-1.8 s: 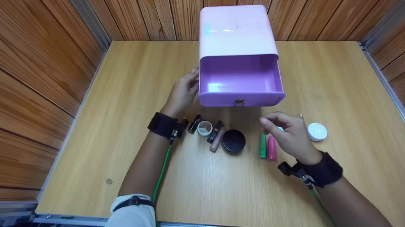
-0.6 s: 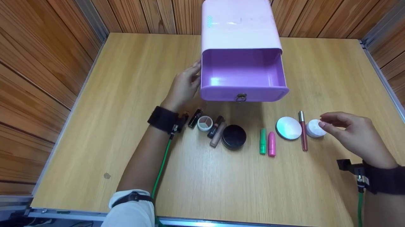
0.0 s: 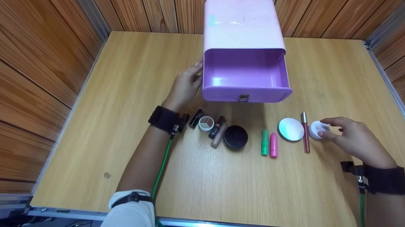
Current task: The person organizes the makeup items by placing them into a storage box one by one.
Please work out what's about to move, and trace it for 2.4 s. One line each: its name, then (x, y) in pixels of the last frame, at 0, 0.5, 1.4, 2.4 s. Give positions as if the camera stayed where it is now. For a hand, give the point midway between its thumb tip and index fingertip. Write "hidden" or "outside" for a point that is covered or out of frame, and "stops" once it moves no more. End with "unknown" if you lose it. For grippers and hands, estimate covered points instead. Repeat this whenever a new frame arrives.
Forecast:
right hand: (321, 128) (317, 132) (310, 127) (287, 128)

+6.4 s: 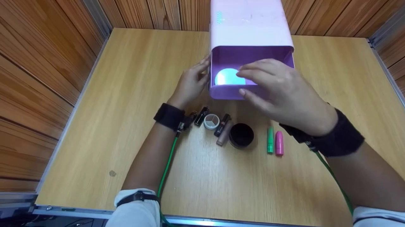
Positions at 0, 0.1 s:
right hand: (241, 85) (245, 93)

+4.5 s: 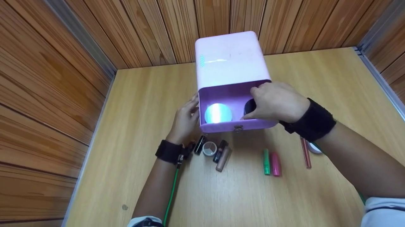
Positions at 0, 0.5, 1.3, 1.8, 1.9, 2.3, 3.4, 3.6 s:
deep purple drawer with ring pull: (237, 109) (237, 109) (236, 109) (236, 108) (237, 108) (235, 104) (233, 91) (233, 90)
left hand: (204, 101) (205, 101) (200, 133) (203, 133) (203, 132) (203, 121) (203, 99) (202, 98)
right hand: (253, 112) (263, 105) (282, 124) (278, 126) (277, 126) (276, 115) (271, 92) (270, 90)

